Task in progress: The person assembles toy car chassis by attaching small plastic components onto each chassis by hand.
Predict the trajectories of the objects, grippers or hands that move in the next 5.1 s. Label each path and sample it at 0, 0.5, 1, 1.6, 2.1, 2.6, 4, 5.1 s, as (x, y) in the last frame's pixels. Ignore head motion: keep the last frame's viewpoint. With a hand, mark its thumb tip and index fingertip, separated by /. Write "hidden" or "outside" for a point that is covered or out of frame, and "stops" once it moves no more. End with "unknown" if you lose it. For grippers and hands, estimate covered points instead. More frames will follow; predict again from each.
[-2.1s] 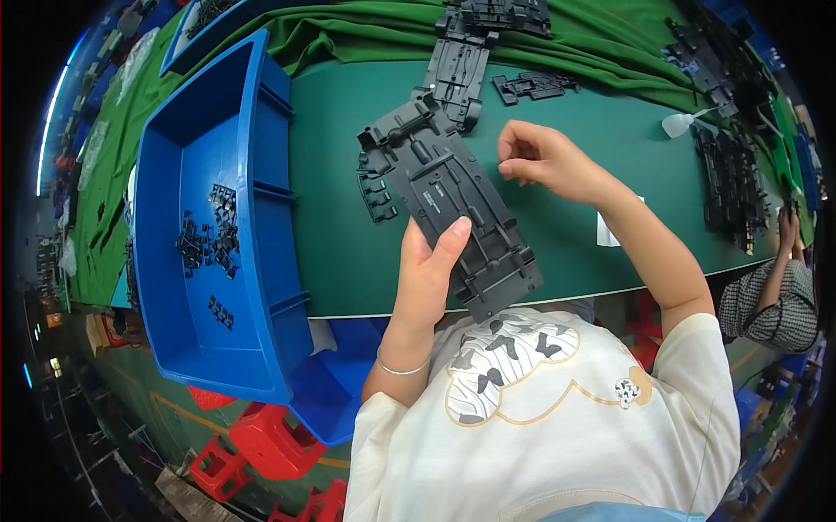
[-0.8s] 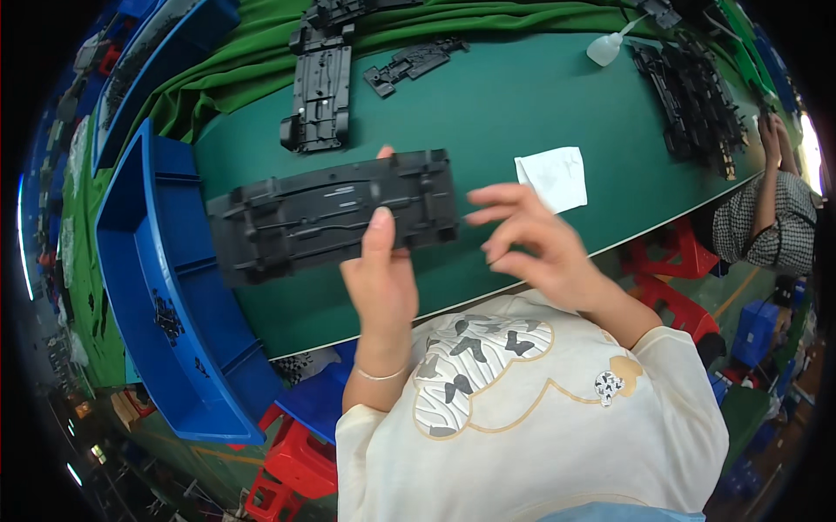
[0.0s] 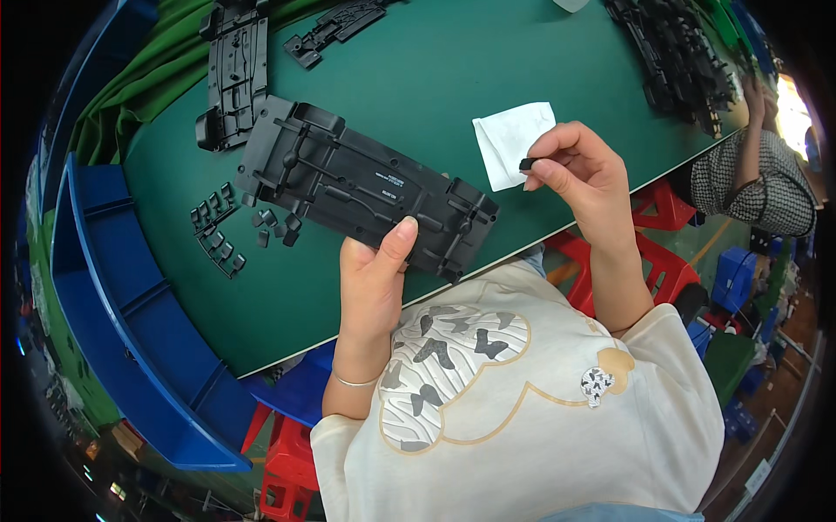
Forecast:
small black plastic flap: (528, 164) (524, 152) (518, 141) (508, 142) (554, 151) (516, 144) (501, 154) (467, 203)
left hand: (408, 221)/(408, 184) (397, 226)/(397, 197) (403, 227)/(390, 195) (402, 226)/(397, 198) (400, 231)/(393, 199) (397, 226)/(398, 201) (403, 228)/(400, 200) (414, 236)/(412, 210)
right hand: (536, 165)/(533, 150) (535, 157)/(531, 142) (533, 145)/(531, 138) (524, 145)/(523, 138) (566, 153)/(556, 137) (530, 143)/(528, 134) (514, 158)/(511, 143) (481, 197)/(476, 190)

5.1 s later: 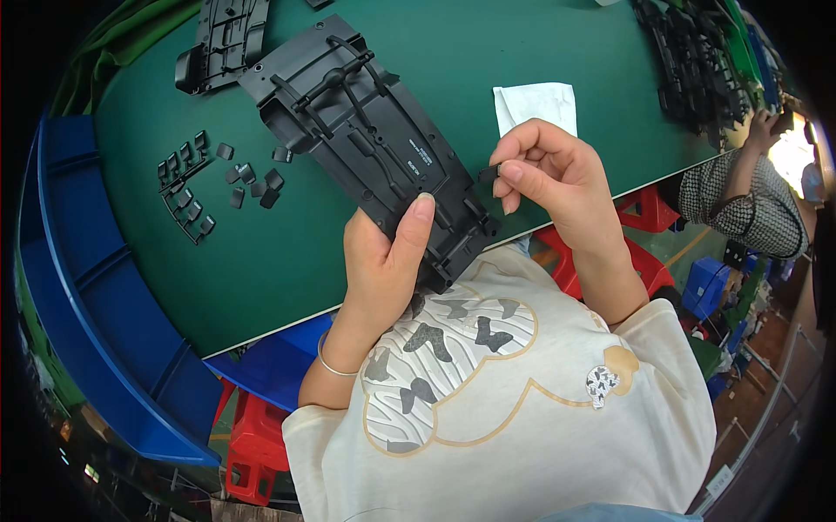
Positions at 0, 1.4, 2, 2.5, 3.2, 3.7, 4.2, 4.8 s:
black toy car chassis: (376, 154) (394, 146) (393, 149) (386, 166) (375, 192) (385, 199) (362, 176) (325, 197)
small black plastic flap: (489, 174) (490, 180) (485, 182) (477, 188) (478, 184) (467, 182) (464, 173) (272, 75)
left hand: (424, 204)/(422, 175) (444, 196)/(437, 167) (442, 198)/(441, 174) unknown
right hand: (506, 168)/(499, 160) (507, 180)/(504, 168) (506, 180)/(499, 171) (504, 199)/(496, 181) (498, 169)/(490, 197) (483, 178)/(475, 191) (501, 147)/(502, 172) (327, 122)/(305, 107)

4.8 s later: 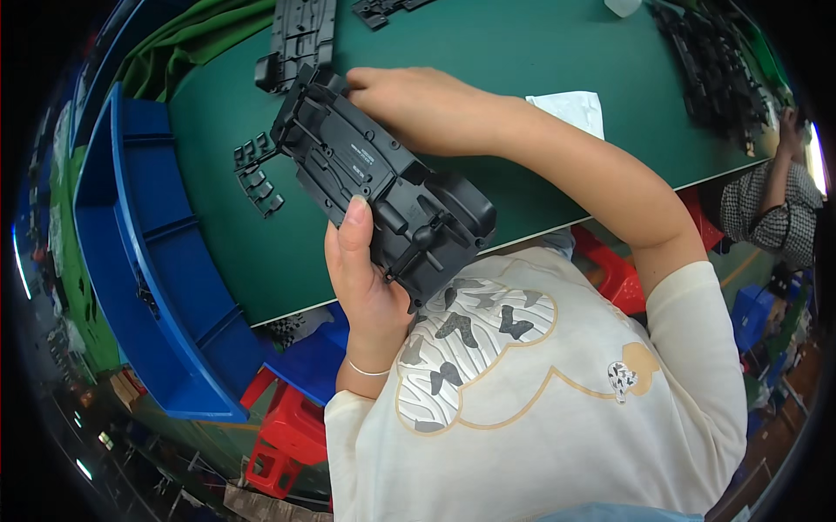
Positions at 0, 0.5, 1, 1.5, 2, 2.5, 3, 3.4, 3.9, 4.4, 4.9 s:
black toy car chassis: (376, 180) (374, 182) (377, 180) (302, 199) (271, 219) (283, 206) (442, 125) (442, 117) (432, 119) (429, 121) (426, 120)
small black plastic flap: (336, 84) (334, 89) (332, 88) (242, 130) (213, 167) (230, 150) hidden hidden hidden hidden hidden
small black plastic flap: hidden (421, 171) (434, 167) (377, 154) (346, 149) (391, 126) (578, 120) (572, 116) (561, 122) (567, 116) (601, 108)
left hand: (359, 210)/(364, 179) (392, 217)/(369, 167) (365, 197)/(386, 174) (300, 214)/(312, 193) (261, 233)/(276, 210) (289, 233)/(289, 200) (479, 202)/(473, 150) (491, 191)/(472, 143) (487, 195)/(464, 142) (488, 195)/(463, 138) (484, 195)/(457, 141)
right hand: (381, 125)/(362, 112) (442, 166)/(440, 152) (458, 166)/(455, 149) (410, 115)/(383, 99) (359, 147)/(353, 134) (408, 128)/(403, 119) (586, 126)/(581, 111) (585, 123)/(583, 113) (579, 128)/(576, 123) (583, 123)/(583, 120) (611, 113)/(601, 108)

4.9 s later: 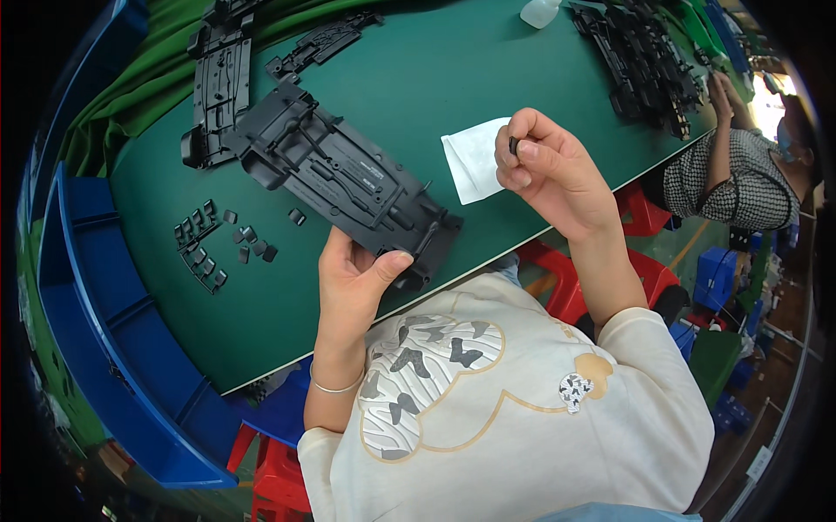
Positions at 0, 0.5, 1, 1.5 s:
black toy car chassis: (345, 183) (338, 170) (330, 168) (337, 153)
small black plastic flap: (513, 146) (448, 215) (426, 227) (416, 240)
left hand: (410, 250)/(379, 197) (407, 238)/(387, 187) (397, 236)/(385, 186) (418, 255)/(385, 180)
right hand: (527, 145)/(517, 140) (460, 218)/(458, 212) (442, 240)/(431, 233) (430, 253)/(421, 247)

